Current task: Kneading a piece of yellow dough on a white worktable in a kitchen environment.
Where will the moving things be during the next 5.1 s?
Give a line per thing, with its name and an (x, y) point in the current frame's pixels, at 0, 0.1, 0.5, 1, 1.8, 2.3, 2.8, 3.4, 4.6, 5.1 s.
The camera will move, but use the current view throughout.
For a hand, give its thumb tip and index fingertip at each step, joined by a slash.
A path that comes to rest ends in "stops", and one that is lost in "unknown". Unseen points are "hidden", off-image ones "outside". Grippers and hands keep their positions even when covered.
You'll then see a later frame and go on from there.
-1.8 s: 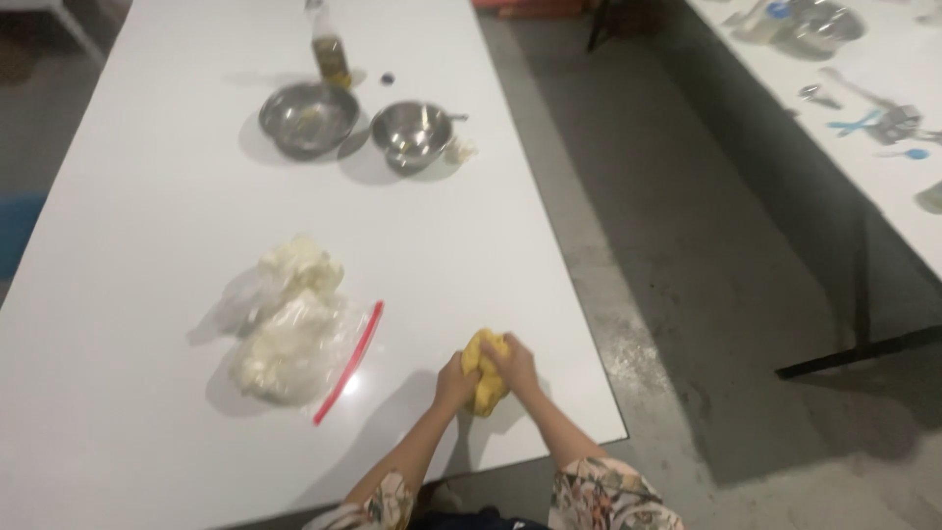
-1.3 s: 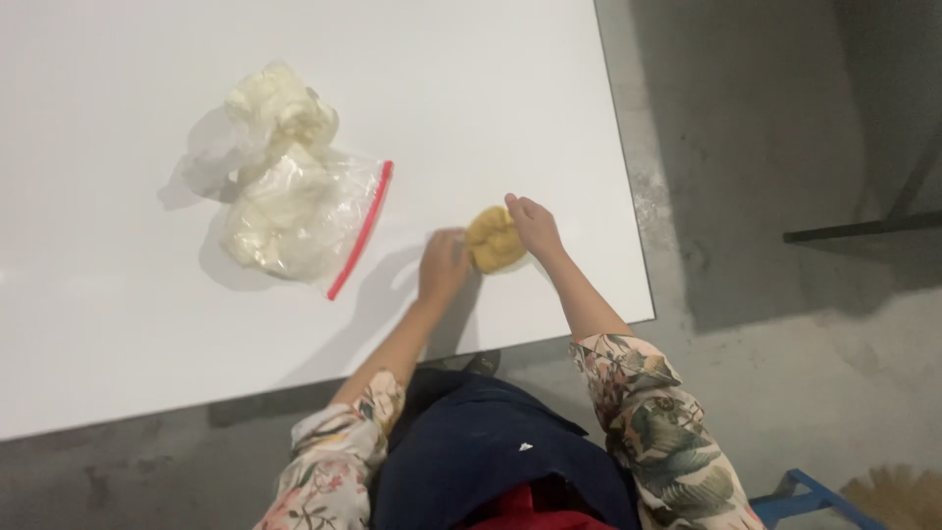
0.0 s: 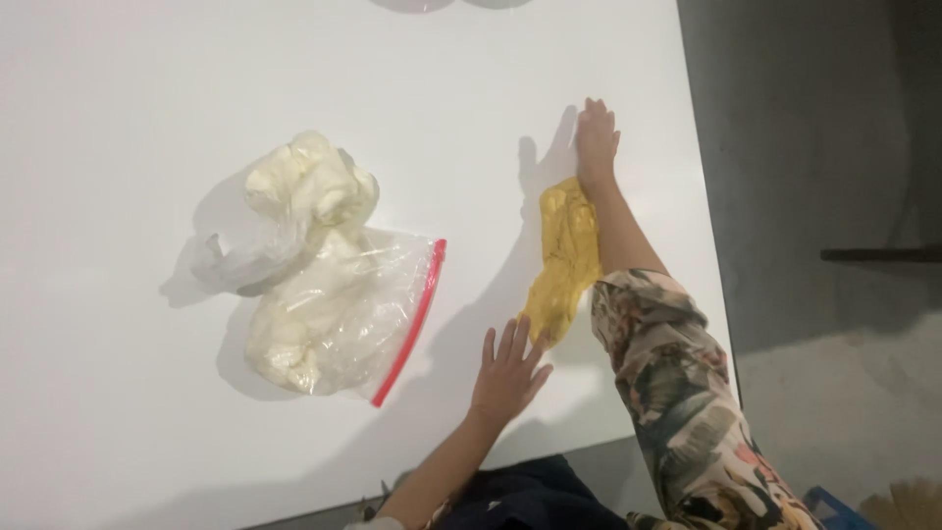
yellow dough: (565, 262) (567, 255) (579, 328) (583, 310) (595, 309) (569, 250) (577, 241) (598, 310) (587, 375) (597, 384)
left hand: (548, 362)/(542, 326) (552, 365)/(545, 326) (541, 331)/(525, 301) (568, 331)/(552, 302) (570, 363)/(573, 336) (573, 352)/(574, 313) (575, 362)/(571, 324) (583, 339)/(583, 318) (566, 381)/(566, 342) (585, 394)/(560, 367)
right hand: (574, 114)/(588, 93) (569, 155)/(583, 126) (566, 357)/(562, 348) (630, 274)/(607, 279) (548, 299)/(547, 267) (567, 154)/(575, 126) (601, 107)/(613, 84) (603, 357)/(592, 337) (594, 403)/(605, 345) (623, 397)/(635, 358)

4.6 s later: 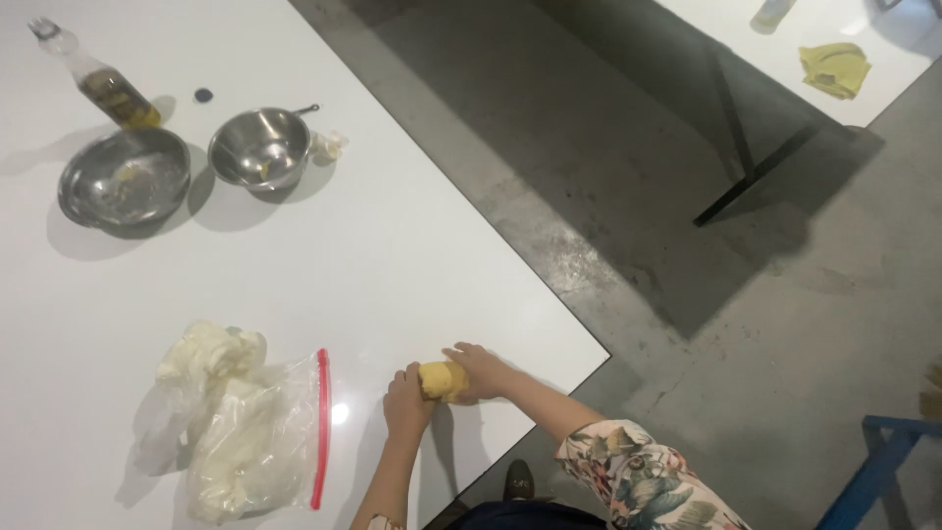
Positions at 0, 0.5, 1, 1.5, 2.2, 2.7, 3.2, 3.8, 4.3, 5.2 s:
yellow dough: (443, 381) (447, 382) (433, 371) (408, 351) (404, 294) (413, 300) (412, 333) (417, 352) (408, 377) (383, 319)
left hand: (434, 395)/(417, 365) (439, 392)/(425, 387) (455, 418)/(442, 382) (433, 391)/(412, 360) (434, 371)/(421, 345) (430, 369)/(417, 346) (427, 371)/(411, 352) (391, 369)/(381, 351) (415, 402)/(410, 381) (390, 354)/(380, 352)
right hand: (454, 398)/(444, 353) (463, 379)/(460, 349) (414, 338)/(430, 341) (393, 338)/(389, 328) (385, 204)/(383, 195) (406, 200)/(398, 205) (403, 294)/(404, 288) (398, 389)/(404, 384) (396, 347)/(394, 337) (368, 250)/(365, 238)

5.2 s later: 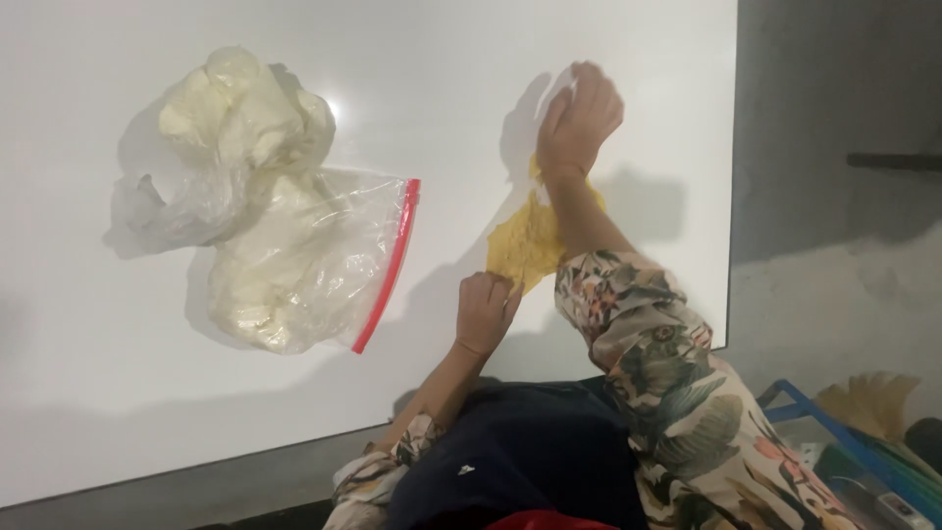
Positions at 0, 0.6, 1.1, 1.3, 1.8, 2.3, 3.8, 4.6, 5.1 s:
yellow dough: (536, 238) (553, 248) (558, 272) (563, 285) (570, 276) (544, 297) (524, 293) (543, 199) (553, 178)
left hand: (520, 288)/(511, 285) (526, 292)/(516, 287) (531, 314)/(519, 304) (516, 336)/(511, 322) (559, 322)/(555, 295) (530, 317)/(505, 268) (521, 310)/(517, 300) (527, 268)/(519, 244) (528, 268)/(520, 246)
right hand: (563, 95)/(572, 67) outside (550, 180)/(569, 179) (546, 314)/(552, 305) (583, 256)/(614, 236) (561, 305)/(554, 265) (515, 255)/(531, 270) (578, 70)/(579, 48) outside

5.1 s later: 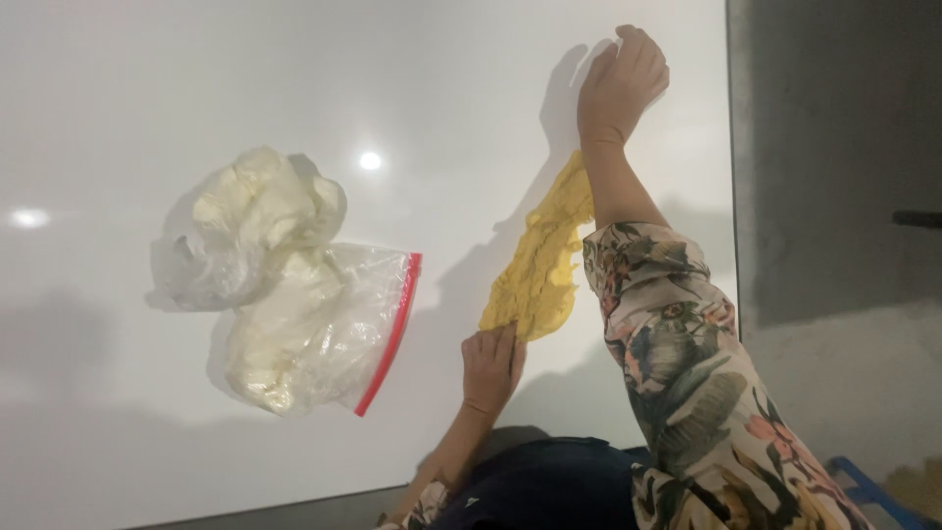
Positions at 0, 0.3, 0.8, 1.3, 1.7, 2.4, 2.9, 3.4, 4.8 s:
yellow dough: (543, 259) (549, 246) (556, 263) (541, 312) (541, 345) (515, 406) (513, 385) (536, 396) (550, 293)
left hand: (522, 344)/(513, 323) (524, 346)/(514, 327) (531, 359)/(519, 338) (526, 370)/(519, 348) (501, 332)/(493, 282) (517, 450)/(519, 417) (509, 412)/(479, 362) (512, 398)/(507, 378) (555, 394)/(537, 338)
right hand: (607, 51)/(620, 28) (681, 34)/(656, 24) (692, 124)/(678, 117) (547, 265)/(556, 253) (512, 419)/(516, 388) (522, 371)/(517, 355) (510, 352)/(536, 350) (532, 352)/(548, 342) (564, 160)/(572, 149)

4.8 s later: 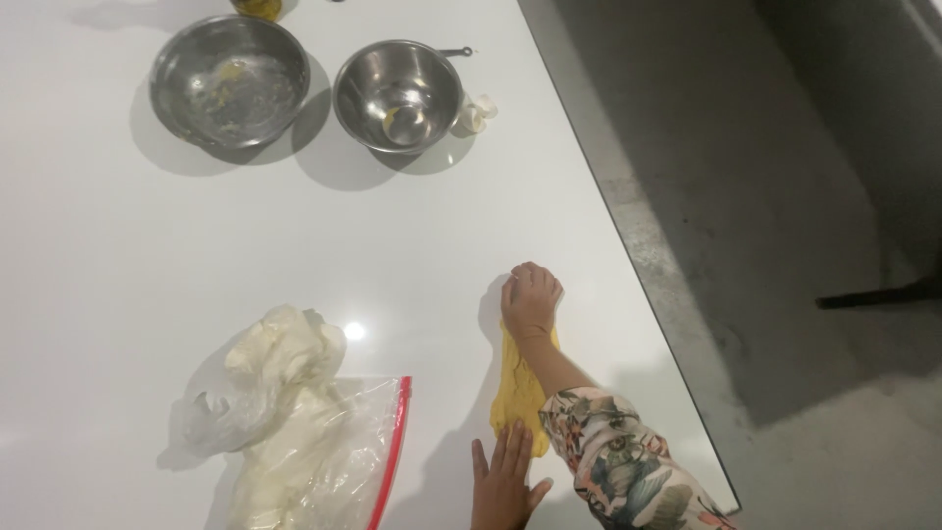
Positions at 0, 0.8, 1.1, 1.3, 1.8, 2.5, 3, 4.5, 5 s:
yellow dough: (524, 386) (545, 399) (555, 432) (533, 452) (536, 435) (580, 467) (568, 464) (564, 387) (567, 417)
right hand: (511, 282)/(515, 274) (514, 429)/(524, 381) (544, 527)/(555, 472) (545, 447)/(551, 423) (553, 437)/(565, 410) (622, 437)/(612, 429) (556, 453)/(543, 438) (597, 282)/(579, 274) (559, 474)/(571, 429)

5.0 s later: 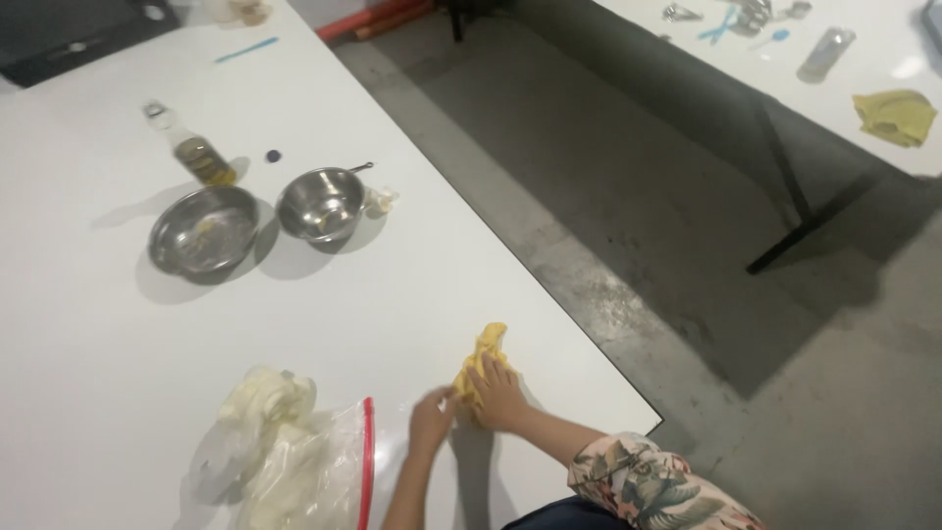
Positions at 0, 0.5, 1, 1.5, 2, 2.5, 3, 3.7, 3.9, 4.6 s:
yellow dough: (481, 368) (489, 396) (489, 396) (489, 396) (489, 396) (489, 396) (481, 386) (481, 386) (484, 391) (473, 405)
left hand: (456, 396)/(452, 386) (244, 392)/(134, 361) outside/(150, 480) outside/(345, 519) outside outside/(451, 524) (459, 505)/(448, 473) (468, 361)/(464, 351) (485, 381)/(465, 366) (415, 445)/(397, 422)
right hand: (471, 397)/(472, 364) (515, 470)/(508, 450) (503, 517)/(500, 500) (522, 528)/(519, 511) (520, 488)/(515, 477) (531, 412)/(530, 407) (481, 353)/(498, 331) (468, 424)/(457, 415) (481, 350)/(471, 342) (471, 411)/(474, 390)

